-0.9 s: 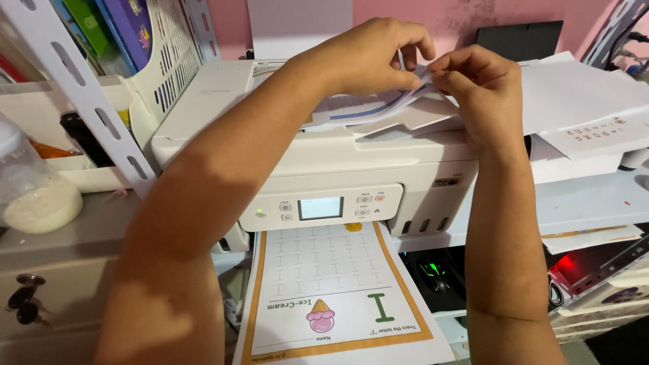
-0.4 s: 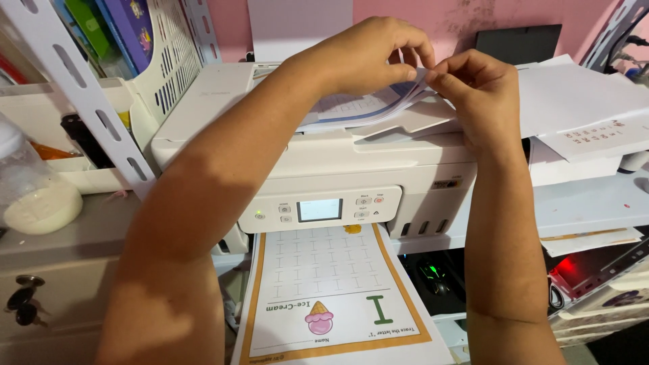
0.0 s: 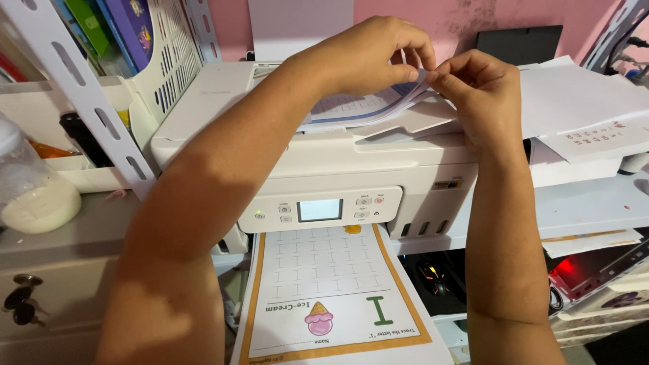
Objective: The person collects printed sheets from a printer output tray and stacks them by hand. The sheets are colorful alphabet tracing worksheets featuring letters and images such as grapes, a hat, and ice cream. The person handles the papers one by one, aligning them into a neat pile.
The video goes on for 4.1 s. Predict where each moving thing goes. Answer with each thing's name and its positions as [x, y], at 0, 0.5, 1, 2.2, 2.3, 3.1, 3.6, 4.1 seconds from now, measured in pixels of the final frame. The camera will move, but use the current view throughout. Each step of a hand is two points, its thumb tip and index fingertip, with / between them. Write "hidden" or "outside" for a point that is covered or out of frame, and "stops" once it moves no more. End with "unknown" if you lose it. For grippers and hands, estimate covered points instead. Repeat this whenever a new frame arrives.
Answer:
left hand: [412, 75]/[429, 77] [415, 96]/[425, 77] [416, 101]/[425, 80] [415, 101]/[421, 79] [414, 99]/[421, 78] [409, 88]/[428, 73] stops

